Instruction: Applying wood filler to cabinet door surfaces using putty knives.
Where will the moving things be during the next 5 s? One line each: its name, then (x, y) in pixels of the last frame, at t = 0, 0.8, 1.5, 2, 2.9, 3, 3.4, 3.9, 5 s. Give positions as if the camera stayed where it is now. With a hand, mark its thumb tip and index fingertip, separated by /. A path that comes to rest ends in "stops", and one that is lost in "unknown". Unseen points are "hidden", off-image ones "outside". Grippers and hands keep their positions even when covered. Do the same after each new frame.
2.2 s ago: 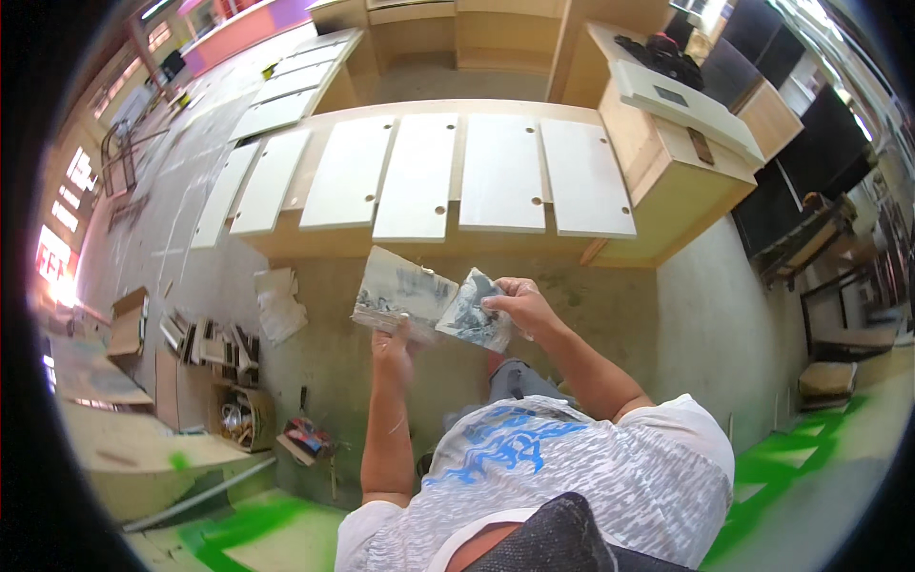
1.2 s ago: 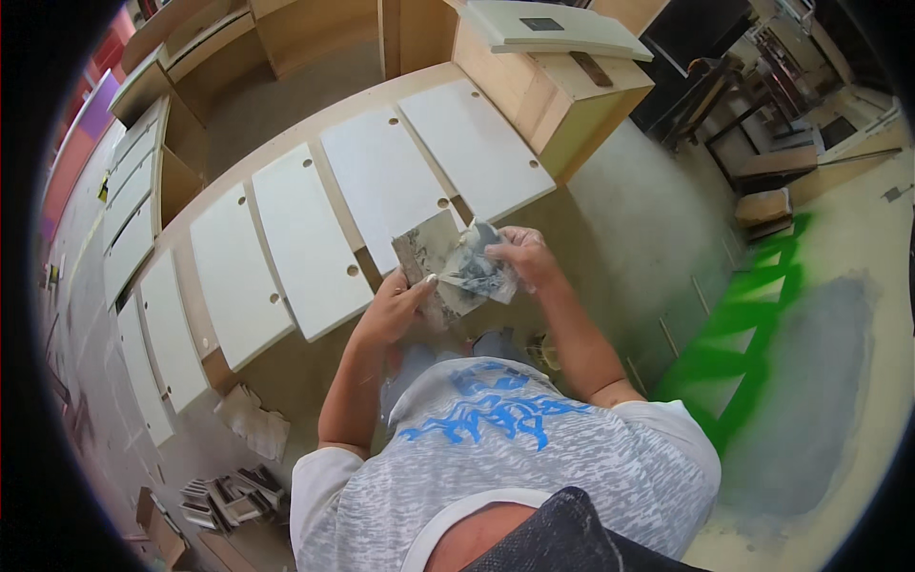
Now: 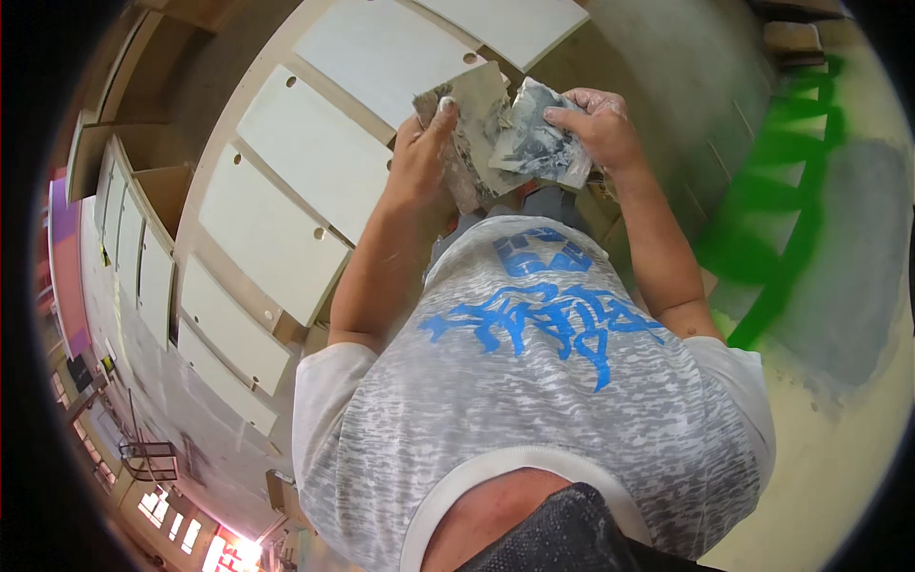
wide metal putty scraper: (469, 132) (516, 166) (629, 212) (586, 292) (585, 313) (591, 307) (601, 284) (583, 280) (543, 215)
small metal putty scraper: (543, 136) (556, 192) (640, 230) (649, 255) (611, 288) (611, 281) (610, 282) (596, 279) (587, 286)
left hand: (443, 99)/(465, 86) (538, 271)/(503, 135) (660, 272)/(590, 174) (547, 316)/(554, 245) (552, 322)/(574, 276) (564, 315)/(583, 271) (583, 292)/(595, 256) (567, 284)/(572, 253) (525, 234)/(521, 217)
right hand: (551, 113)/(549, 112) (563, 168)/(553, 171) (640, 203)/(630, 204) (657, 237)/(653, 223) (613, 272)/(617, 257) (616, 264)/(619, 249) (608, 265)/(607, 252) (590, 262)/(591, 246) (575, 256)/(572, 260)

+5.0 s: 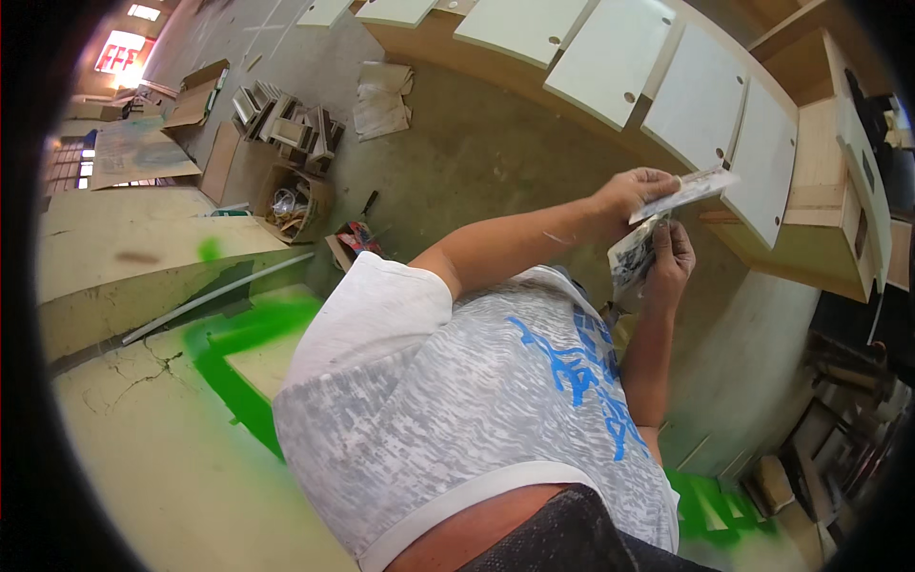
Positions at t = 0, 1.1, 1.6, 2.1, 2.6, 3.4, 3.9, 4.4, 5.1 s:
wide metal putty scraper: (686, 193) (664, 169) (668, 203) (635, 201) (585, 180) (536, 140) (500, 155) (545, 189) (536, 225)
small metal putty scraper: (635, 257) (666, 228) (638, 257) (648, 236) (694, 249) (653, 317) (644, 304) (584, 404) (552, 309)
left hand: (672, 176)/(671, 178) (648, 198)/(654, 174) (649, 214)/(660, 190) (621, 208)/(637, 193) (571, 181)/(584, 167) (526, 130)/(538, 125) (486, 143)/(496, 143) (541, 172)/(545, 173) (537, 221)/(540, 220)
right hand: (671, 227)/(662, 228) (670, 235)/(687, 222) (641, 264)/(655, 229) (652, 260)/(655, 244) (708, 257)/(721, 251) (663, 331)/(670, 324) (647, 317)/(656, 312) (589, 411)/(589, 412) (578, 313)/(575, 321)

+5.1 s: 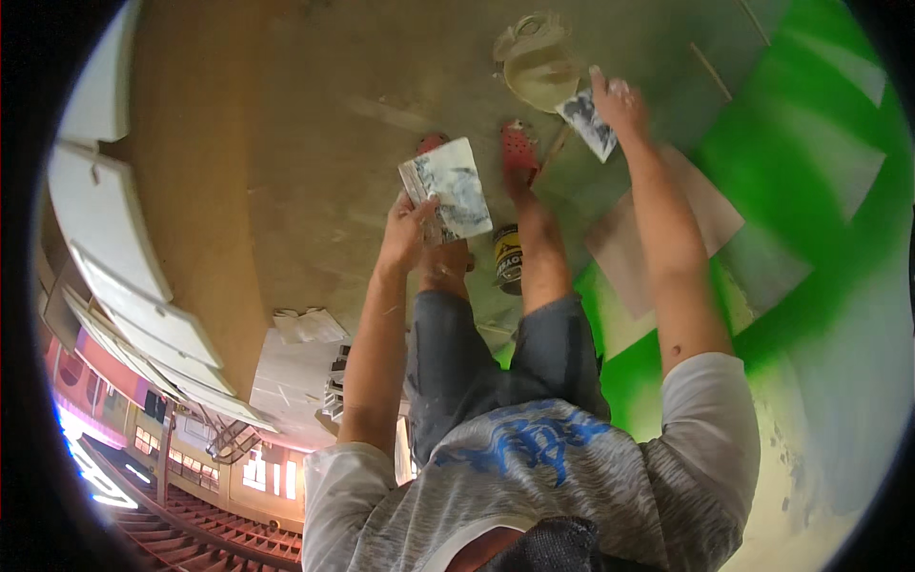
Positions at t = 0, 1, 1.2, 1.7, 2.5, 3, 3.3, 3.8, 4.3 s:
wide metal putty scraper: (448, 192) (443, 179) (449, 171) (457, 165) (445, 178) (384, 300) (386, 569) outside outside
small metal putty scraper: (589, 122) (565, 156) (588, 190) (530, 329) (589, 265) (506, 222) outside hidden outside
long filler-coated stirring stick: (550, 69) (544, 94) (550, 115) (510, 219) hidden hidden hidden hidden hidden
left hand: (440, 196)/(439, 177) (434, 199)/(434, 178) (439, 192)/(435, 172) (450, 186)/(449, 162) (425, 197)/(432, 159) (357, 330)/(343, 263) (386, 560)/(340, 561) outside outside
right hand: (604, 83)/(613, 83) (534, 115)/(550, 105) (569, 140)/(584, 133) (543, 282)/(557, 257) (567, 212)/(566, 217) (524, 256)/(511, 212) (505, 566)/outside outside outside

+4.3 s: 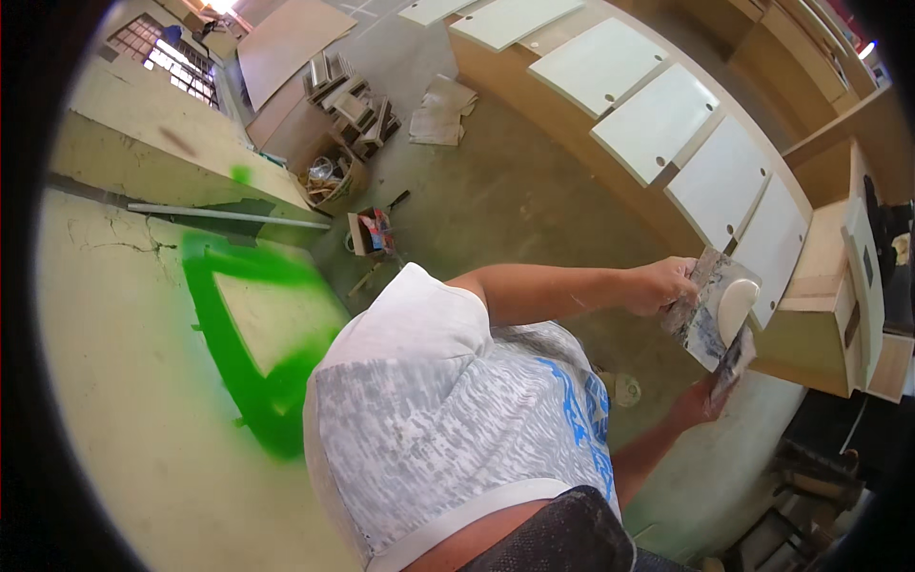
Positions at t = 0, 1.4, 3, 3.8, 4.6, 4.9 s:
wide metal putty scraper: (715, 307) (652, 315) (699, 213) (681, 136) (646, 190) (645, 193)
small metal putty scraper: (732, 366) (709, 316) (769, 303) (750, 165) (720, 159) (724, 153)
left hand: (691, 305)/(713, 287) (627, 304)/(653, 294) (680, 206)/(690, 199) (679, 143)/(666, 121) (646, 193)/(627, 180) (646, 197)/(627, 185)
right hand: (711, 373)/(720, 369) (710, 338)/(719, 324) (769, 307)/(772, 299) (757, 172)/(753, 166) (722, 159)/(726, 162) (726, 157)/(728, 159)

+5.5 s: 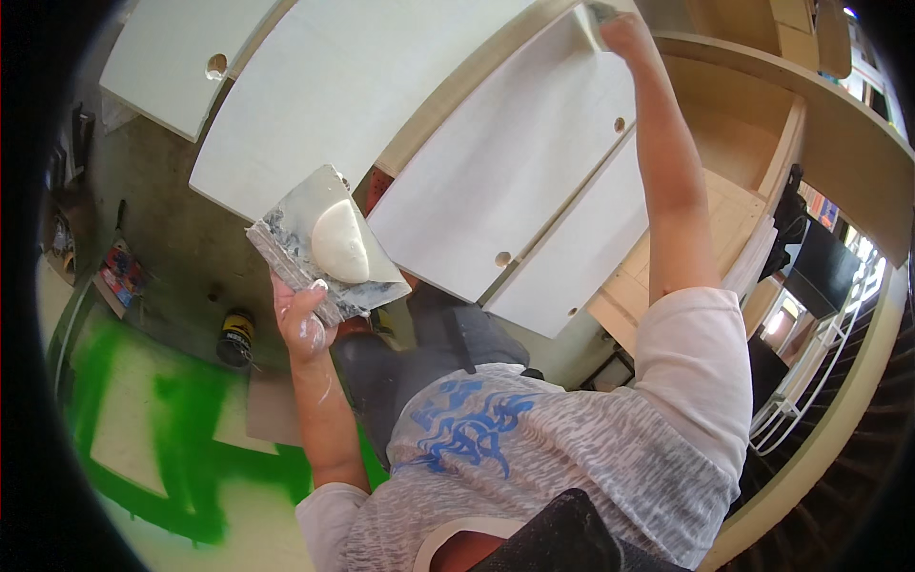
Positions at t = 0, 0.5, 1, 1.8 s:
wide metal putty scraper: (327, 246) (322, 258) (314, 236) (319, 220)
small metal putty scraper: (595, 23) (579, 27) (559, 48) (491, 105)
left hand: (315, 293)/(290, 232) (306, 292)/(284, 235) (302, 282)/(283, 224) (302, 270)/(288, 203)
right hand: (604, 25)/(605, 25) (575, 9)/(581, 4) (563, 56)/(561, 55) (505, 125)/(493, 112)

